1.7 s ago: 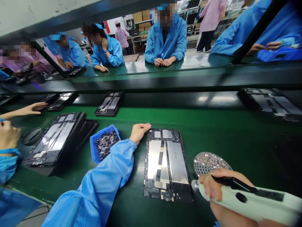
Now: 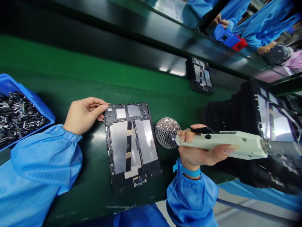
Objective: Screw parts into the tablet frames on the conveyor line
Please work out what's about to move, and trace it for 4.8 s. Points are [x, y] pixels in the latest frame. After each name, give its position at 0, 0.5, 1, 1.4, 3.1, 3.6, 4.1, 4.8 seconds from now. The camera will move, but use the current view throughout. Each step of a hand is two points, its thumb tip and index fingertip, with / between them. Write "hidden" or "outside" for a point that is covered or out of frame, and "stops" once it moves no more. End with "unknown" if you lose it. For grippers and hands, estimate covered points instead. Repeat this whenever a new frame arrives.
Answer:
white electric screwdriver: [221, 143] [220, 142] [145, 76] [89, 78] [214, 168] [177, 151] [199, 149] [232, 146]
black tablet frame with silver panels: [132, 145] [135, 145] [145, 142] [142, 145] [86, 37] [73, 42] stops
black tablet frame with silver panels: [200, 75] [200, 75] [200, 75] [200, 75] [200, 75] [178, 65] [115, 113] [120, 129]
left hand: [109, 106]/[107, 107] [108, 106]/[107, 107] [107, 109]/[109, 110] [108, 110]/[110, 111] [136, 44]/[128, 45] [191, 62]/[185, 67] [107, 124]/[92, 108] [122, 170]/[127, 162]

